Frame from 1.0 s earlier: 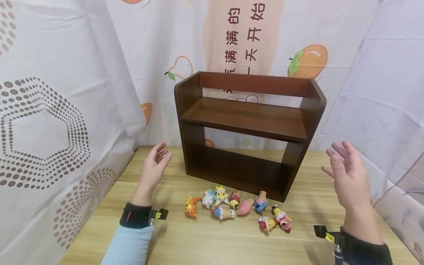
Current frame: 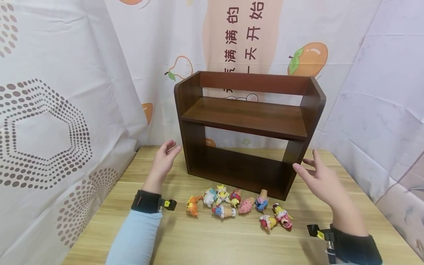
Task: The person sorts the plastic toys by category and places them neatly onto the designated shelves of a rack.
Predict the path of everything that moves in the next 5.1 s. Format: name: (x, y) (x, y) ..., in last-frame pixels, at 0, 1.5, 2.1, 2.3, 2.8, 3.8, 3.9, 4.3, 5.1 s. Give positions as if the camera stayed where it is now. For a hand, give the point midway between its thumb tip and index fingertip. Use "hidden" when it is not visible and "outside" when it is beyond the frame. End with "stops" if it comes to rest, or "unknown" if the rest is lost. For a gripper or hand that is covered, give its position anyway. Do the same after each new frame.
left hand: (179, 144) (195, 146) (192, 149) (192, 149) (190, 151) (186, 157) (186, 158) (186, 161) (184, 162)
right hand: (311, 157) (298, 174) (298, 174) (298, 175) (297, 174) (296, 168) stops

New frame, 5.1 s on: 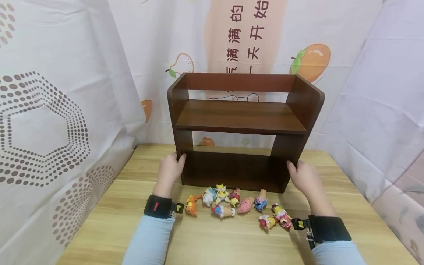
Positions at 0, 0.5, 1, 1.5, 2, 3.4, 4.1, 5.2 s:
left hand: (184, 161) (186, 161) (187, 152) stops
right hand: (297, 168) (294, 169) (295, 162) (306, 158) (314, 154) (275, 175) (248, 183) (222, 204)

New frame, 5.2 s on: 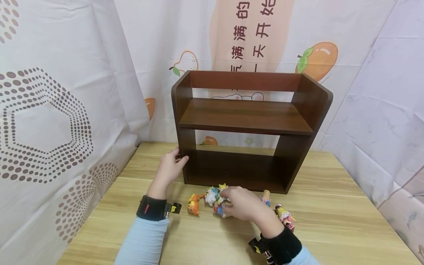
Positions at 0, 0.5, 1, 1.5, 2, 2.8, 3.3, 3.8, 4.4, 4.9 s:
blue-topped ice cream cone toy: (223, 211) (222, 209) (220, 210) (220, 210) (221, 207) (229, 193) (231, 184) (234, 180) (231, 174) (224, 167)
right hand: (224, 204) (224, 214) (224, 215) (224, 215) (225, 212) (228, 193) (234, 184) (238, 180) (235, 173) (228, 165)

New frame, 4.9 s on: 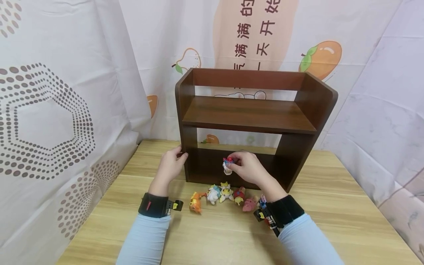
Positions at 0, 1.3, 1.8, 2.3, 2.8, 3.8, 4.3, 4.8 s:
blue-topped ice cream cone toy: (227, 166) (208, 164) (202, 167) stops
right hand: (230, 164) (211, 161) (205, 164) (204, 164) (205, 163) (206, 161) (212, 156) (221, 154)

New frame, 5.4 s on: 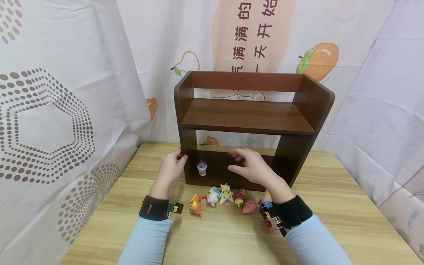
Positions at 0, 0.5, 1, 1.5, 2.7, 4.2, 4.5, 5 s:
right hand: (232, 161) (244, 165) (255, 171) (264, 175) (268, 187) (292, 208) (292, 214) (292, 220)

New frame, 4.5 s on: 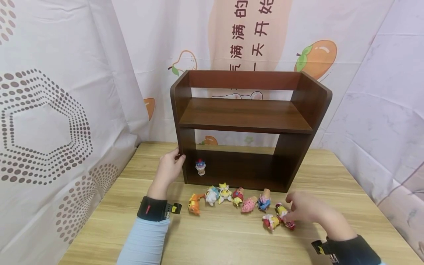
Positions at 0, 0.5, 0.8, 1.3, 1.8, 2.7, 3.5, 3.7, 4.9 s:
pink and yellow ice cream toy: (284, 216) (284, 216) (283, 215) (283, 215) (281, 214) (283, 207) (284, 194) (284, 192) (266, 171)
right hand: (290, 213) (290, 218) (290, 220) (289, 220) (289, 218) (290, 209) (288, 194) (288, 191) (271, 171)

